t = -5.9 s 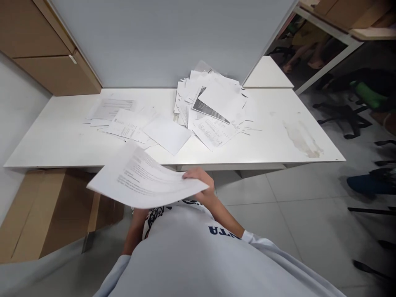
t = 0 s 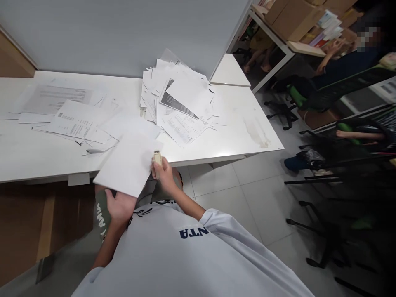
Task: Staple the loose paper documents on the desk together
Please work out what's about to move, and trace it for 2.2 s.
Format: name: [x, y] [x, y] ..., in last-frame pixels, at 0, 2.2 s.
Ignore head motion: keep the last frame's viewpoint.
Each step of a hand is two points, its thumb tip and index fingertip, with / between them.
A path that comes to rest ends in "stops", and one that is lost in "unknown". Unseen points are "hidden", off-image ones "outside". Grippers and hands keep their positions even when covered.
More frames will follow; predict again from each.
cream stapler: [158, 160] [165, 180]
right hand: [155, 162]/[154, 162] [163, 181]/[163, 178]

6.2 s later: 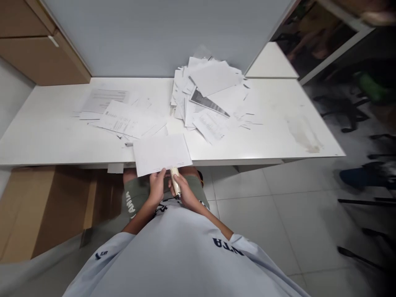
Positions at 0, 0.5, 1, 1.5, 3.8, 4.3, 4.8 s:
cream stapler: [176, 181] [178, 179] [179, 181] [179, 180] [198, 175] [196, 174] [185, 184]
blank white paper: [162, 153] [163, 153] [158, 156] [160, 159] hidden [215, 116] [215, 116]
left hand: [167, 168]/[166, 169] [168, 167]/[168, 171] [167, 171]/[167, 175] [171, 174]/[169, 179] unknown
right hand: [175, 174]/[171, 177] [177, 173]/[171, 176] [180, 172]/[170, 179] [179, 172]/[169, 179] [196, 170]/[191, 173] [196, 167]/[190, 172] [182, 179]/[182, 185]

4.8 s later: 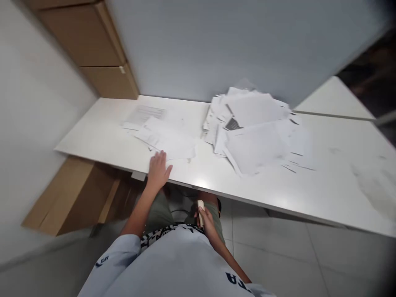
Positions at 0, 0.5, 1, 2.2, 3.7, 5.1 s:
cream stapler: [201, 213] [197, 182] [206, 169] [209, 206] [202, 208] [200, 204]
white printed form: [160, 137] [154, 137] [159, 140] [188, 162] [192, 173] [190, 175]
left hand: [171, 166]/[168, 157] [165, 155]/[162, 145] [162, 154]/[161, 155] [184, 177]/[195, 170] [197, 188]/[203, 176] [197, 190]/[205, 178]
right hand: [199, 206]/[198, 212] [190, 186]/[196, 181] [199, 167]/[204, 167] [209, 199]/[204, 195] [198, 197]/[198, 201] [198, 197]/[198, 201]

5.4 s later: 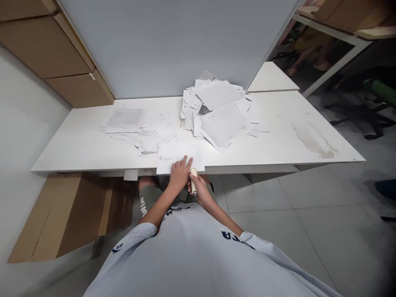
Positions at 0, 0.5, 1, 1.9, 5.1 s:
cream stapler: [194, 181] [192, 181] [195, 179] [240, 193] [200, 188]
white printed form: [180, 158] [180, 162] [181, 164] [219, 111] [217, 110]
paper with dense gray text: [125, 119] [125, 119] [125, 119] [125, 119] [186, 146]
left hand: [188, 171]/[192, 159] [187, 175]/[191, 163] [185, 176]/[190, 168] [222, 122]/[226, 113] [185, 168]/[189, 164]
right hand: [190, 173]/[191, 179] [188, 174]/[189, 179] [192, 171]/[192, 177] [237, 184]/[238, 188] [198, 182]/[195, 185]

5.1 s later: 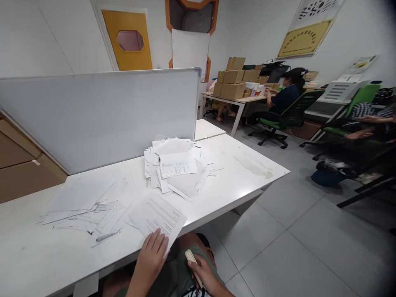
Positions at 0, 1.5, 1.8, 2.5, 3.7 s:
cream stapler: [194, 266] [194, 267] [195, 242] [180, 235] [185, 254]
paper with dense gray text: [158, 219] [157, 228] [159, 226] [155, 230] [155, 224]
left hand: [164, 246]/[168, 239] [168, 238]/[170, 224] [170, 246]/[152, 226] [151, 256]/[147, 238] [157, 249]/[150, 232]
right hand: [188, 259]/[187, 262] [187, 265]/[184, 260] [188, 252]/[189, 239] [173, 243]/[178, 221] [177, 261]/[177, 246]

